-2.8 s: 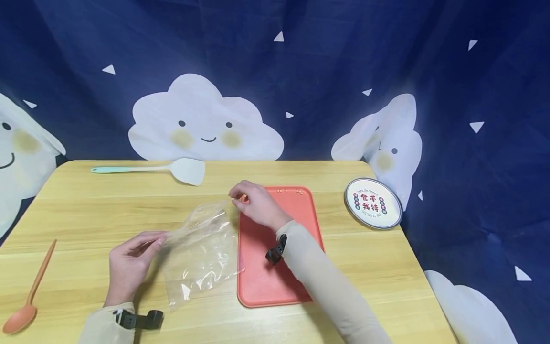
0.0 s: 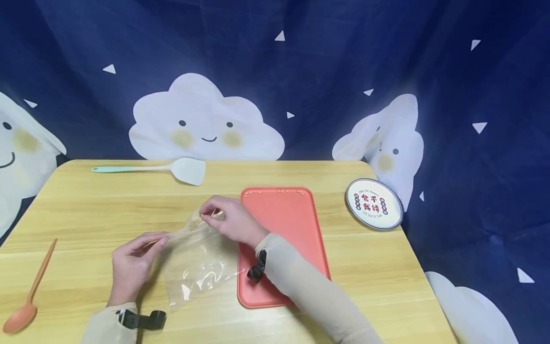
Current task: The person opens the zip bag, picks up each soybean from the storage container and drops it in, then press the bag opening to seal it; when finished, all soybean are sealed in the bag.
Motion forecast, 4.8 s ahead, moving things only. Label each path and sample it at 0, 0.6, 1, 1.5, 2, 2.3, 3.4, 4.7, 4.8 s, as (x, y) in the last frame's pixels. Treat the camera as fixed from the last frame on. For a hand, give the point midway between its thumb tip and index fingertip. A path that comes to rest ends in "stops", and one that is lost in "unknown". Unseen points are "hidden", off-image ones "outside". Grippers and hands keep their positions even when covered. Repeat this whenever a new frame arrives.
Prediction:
soybean: hidden hidden hidden hidden (260, 195) (260, 195) (194, 218) hidden hidden
right hand: (198, 218) (200, 215) (246, 193) (256, 196) (259, 197) (258, 198) (191, 221) (248, 194) (248, 195)

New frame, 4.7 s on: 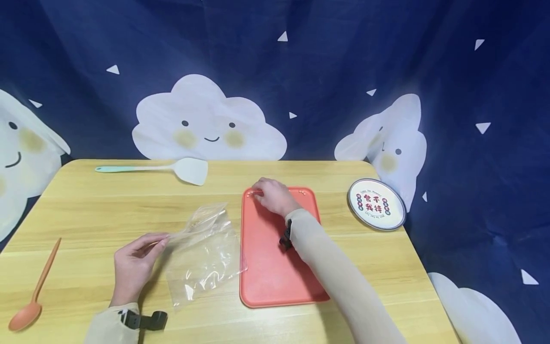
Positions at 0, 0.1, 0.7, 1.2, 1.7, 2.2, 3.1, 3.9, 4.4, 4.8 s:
soybean: hidden hidden hidden (257, 192) (247, 193) (207, 210) hidden hidden hidden hidden
right hand: (250, 194) (250, 195) (252, 195) (255, 194) (244, 195) (204, 214) (221, 202) (245, 197) (248, 198) (251, 197)

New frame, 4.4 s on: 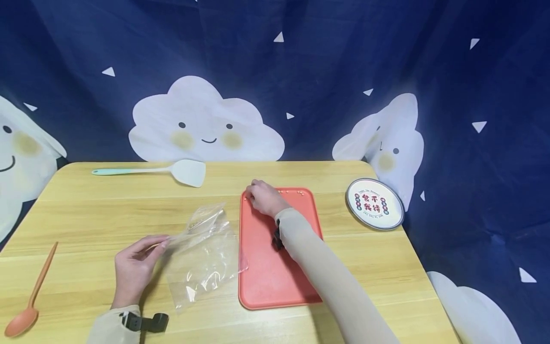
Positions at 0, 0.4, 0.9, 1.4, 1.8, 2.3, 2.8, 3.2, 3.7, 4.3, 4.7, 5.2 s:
soybean: (247, 195) (251, 197) (230, 196) (190, 221) hidden hidden hidden hidden hidden hidden hidden hidden
soybean: hidden hidden hidden (245, 200) (245, 200) hidden hidden hidden (247, 199) (238, 194) (206, 212) (193, 223)
right hand: (247, 199) (249, 198) (228, 198) (187, 224) (190, 223) (228, 197) (243, 203) (243, 202) (244, 201) (236, 197) (203, 214) (191, 224)

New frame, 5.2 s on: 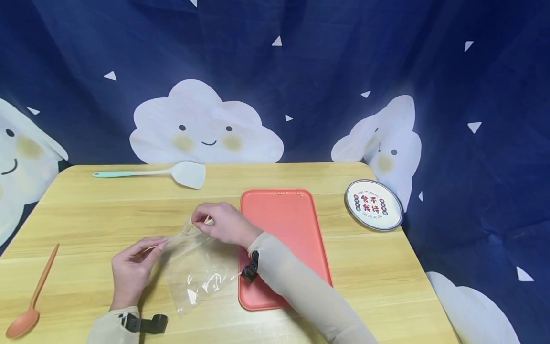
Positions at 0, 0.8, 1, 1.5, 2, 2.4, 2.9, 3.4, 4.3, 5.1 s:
soybean: hidden hidden hidden hidden (285, 193) (284, 193) (264, 190) (214, 210) hidden hidden
left hand: (159, 246) (159, 248) (158, 247) (160, 248) (159, 247) (160, 247) (159, 245) (160, 245) (157, 244) (146, 242)
right hand: (191, 225) (263, 190) (278, 190) (286, 195) (285, 197) (284, 195) (261, 193) (212, 212) (218, 204) (279, 192)

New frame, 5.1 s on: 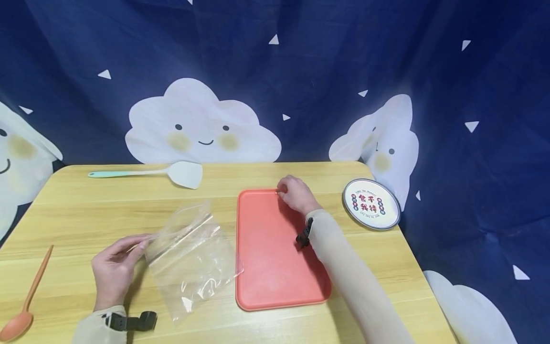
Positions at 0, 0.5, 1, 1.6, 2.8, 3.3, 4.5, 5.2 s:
soybean: hidden (278, 193) (279, 192) (244, 193) hidden hidden hidden hidden
soybean: hidden hidden hidden hidden (276, 193) hidden (279, 193) (245, 197)
right hand: (276, 192) (277, 195) (277, 193) (242, 195) (200, 210) (262, 191) (277, 197) (242, 199)

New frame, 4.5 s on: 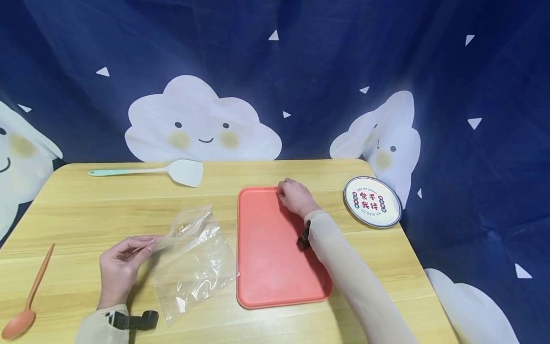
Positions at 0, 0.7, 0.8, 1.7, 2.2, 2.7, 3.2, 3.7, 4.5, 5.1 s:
soybean: (279, 191) (245, 195) (238, 197) (189, 223) hidden hidden hidden hidden hidden hidden
soybean: hidden hidden hidden (300, 192) (300, 192) (300, 192) (300, 192) (299, 191) (262, 190) (193, 214)
right hand: (278, 195) (242, 197) (236, 200) (186, 223) (242, 195) (295, 191) (299, 195) (299, 196) (260, 193) (191, 217)

